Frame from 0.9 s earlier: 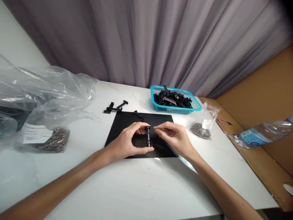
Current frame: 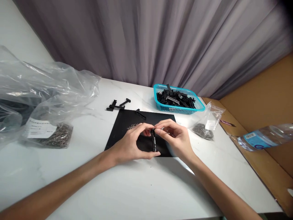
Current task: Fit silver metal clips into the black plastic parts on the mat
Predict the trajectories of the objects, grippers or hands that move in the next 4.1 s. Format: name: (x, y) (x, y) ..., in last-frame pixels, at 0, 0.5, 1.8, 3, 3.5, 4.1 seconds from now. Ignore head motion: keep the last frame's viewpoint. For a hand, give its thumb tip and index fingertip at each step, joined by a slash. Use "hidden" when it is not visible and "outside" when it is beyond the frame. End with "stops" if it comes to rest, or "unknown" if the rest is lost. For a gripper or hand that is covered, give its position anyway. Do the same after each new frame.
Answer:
black plastic part: (154, 140) (153, 141) (154, 143) (152, 142) (153, 143) (152, 146)
thin flat metal tool: hidden (159, 140) (164, 142) (160, 151) hidden hidden
left hand: (158, 154)/(154, 131) (157, 155)/(154, 134) (157, 157)/(154, 135) (152, 150)/(154, 134) (154, 153)/(154, 134) (152, 154)/(153, 139)
right hand: (157, 130)/(157, 131) (158, 133)/(156, 137) (159, 134)/(157, 138) (157, 136)/(155, 139) (158, 130)/(159, 133) (153, 137)/(157, 136)

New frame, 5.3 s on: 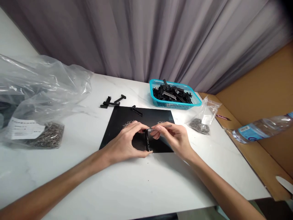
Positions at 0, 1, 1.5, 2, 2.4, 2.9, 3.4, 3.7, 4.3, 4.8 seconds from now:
black plastic part: (147, 141) (151, 119) (186, 89) hidden hidden hidden hidden hidden hidden hidden
black plastic part: (137, 111) (137, 111) (137, 111) (137, 111) (129, 112) (134, 112) (141, 125) (146, 124) (151, 131) (152, 136)
left hand: (149, 149)/(149, 132) (146, 140)/(140, 109) (121, 111)/(126, 111) (126, 114)/(135, 110) (129, 114)/(131, 113) (137, 116)/(137, 113) (147, 123)/(145, 120) (143, 115)/(146, 120) (154, 143)/(150, 124) (155, 147)/(155, 126)
right hand: (158, 128)/(152, 131) (155, 123)/(153, 123) (187, 90)/(185, 92) (173, 112)/(169, 111) (167, 126)/(161, 122) (169, 122)/(168, 123) (168, 124)/(165, 125) (167, 125)/(168, 124) (165, 127)/(166, 126) (162, 129)/(161, 130)

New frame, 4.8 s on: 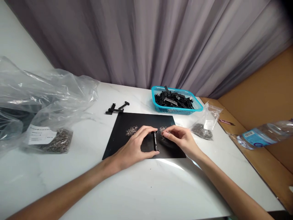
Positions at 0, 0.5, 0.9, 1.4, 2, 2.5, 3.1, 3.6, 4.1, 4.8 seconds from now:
black plastic part: (155, 141) (153, 141) (153, 141) (154, 142) (155, 142) (158, 144) (158, 144) (158, 144) (159, 144) (160, 146)
left hand: (158, 152)/(158, 132) (155, 151)/(156, 132) (156, 151)/(156, 133) (156, 152)/(157, 132) (157, 154)/(157, 132) (160, 156)/(158, 133) (158, 154)/(159, 133) (158, 155)/(158, 135) (161, 158)/(160, 134) (162, 158)/(160, 135)
right hand: (164, 134)/(164, 135) (160, 140)/(160, 141) (159, 142)/(155, 143) (162, 138)/(163, 140) (164, 135)/(164, 135) (161, 135)/(160, 136) (162, 135)/(160, 136) (163, 136)/(159, 137) (166, 134)/(165, 135) (162, 136)/(163, 137)

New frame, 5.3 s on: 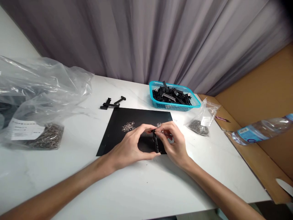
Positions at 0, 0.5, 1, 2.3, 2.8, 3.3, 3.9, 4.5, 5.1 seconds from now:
left hand: (158, 154)/(156, 131) (158, 154)/(156, 132) (156, 153)/(154, 134) (157, 156)/(155, 134) (156, 155)/(155, 135) (155, 152)/(156, 134) (155, 154)/(153, 133) (157, 155)/(154, 135) (155, 156)/(156, 138)
right hand: (159, 132)/(158, 134) (159, 133)/(157, 134) (159, 135)/(155, 137) (160, 135)/(157, 136) (160, 135)/(159, 136) (161, 134)/(159, 135) (158, 134)/(157, 132) (158, 133)/(159, 133) (156, 138)/(160, 136)

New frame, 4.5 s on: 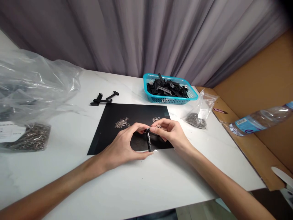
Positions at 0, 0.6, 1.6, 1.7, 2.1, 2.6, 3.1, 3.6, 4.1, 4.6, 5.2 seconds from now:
black plastic part: (149, 140) (148, 143) (147, 140) (147, 140) (147, 140) (143, 132) (103, 100) (104, 100) (109, 105) (126, 122) (131, 124)
thin flat metal tool: hidden hidden (155, 127) (155, 127) (153, 128) hidden hidden hidden hidden hidden (147, 128)
left hand: (151, 152)/(148, 131) (149, 153)/(150, 135) (151, 151)/(148, 131) (151, 151)/(148, 131) (150, 151)/(148, 131) (146, 142)/(142, 122) (113, 106)/(102, 94) (114, 108)/(102, 95) (119, 113)/(108, 97) (128, 134)/(130, 113) (133, 136)/(134, 115)
right hand: (151, 130)/(153, 129) (149, 134)/(154, 132) (161, 120)/(158, 125) (160, 120)/(157, 126) (159, 123)/(155, 128) (159, 125)/(158, 132) (130, 135)/(126, 126) (131, 122)/(126, 123) (132, 139)/(128, 134) (136, 132)/(139, 133) (136, 138)/(144, 136)

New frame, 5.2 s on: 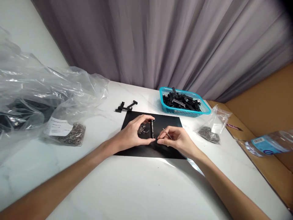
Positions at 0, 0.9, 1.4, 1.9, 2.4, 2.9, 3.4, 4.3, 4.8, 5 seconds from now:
black plastic part: (152, 129) (152, 131) (151, 129) (151, 121) (151, 122) (150, 120) (152, 121) (153, 122) (156, 125) (156, 127)
thin flat metal tool: (167, 134) (166, 137) (168, 134) (170, 131) (171, 129) (171, 134) (171, 139) hidden hidden hidden
left hand: (153, 140)/(155, 121) (153, 142)/(155, 123) (154, 141)/(153, 122) (156, 133)/(151, 114) (158, 132)/(149, 114) (157, 131)/(148, 113) (158, 132)/(151, 115) (159, 133)/(153, 115) (161, 138)/(158, 117) (158, 137)/(159, 118)
right hand: (158, 141)/(163, 141) (158, 140)/(161, 140) (161, 132)/(159, 134) (161, 131)/(161, 129) (162, 129)/(166, 125) (167, 125)/(165, 126) (165, 134)/(157, 131) (165, 133)/(160, 133) (164, 132)/(163, 131) (163, 133)/(162, 135)

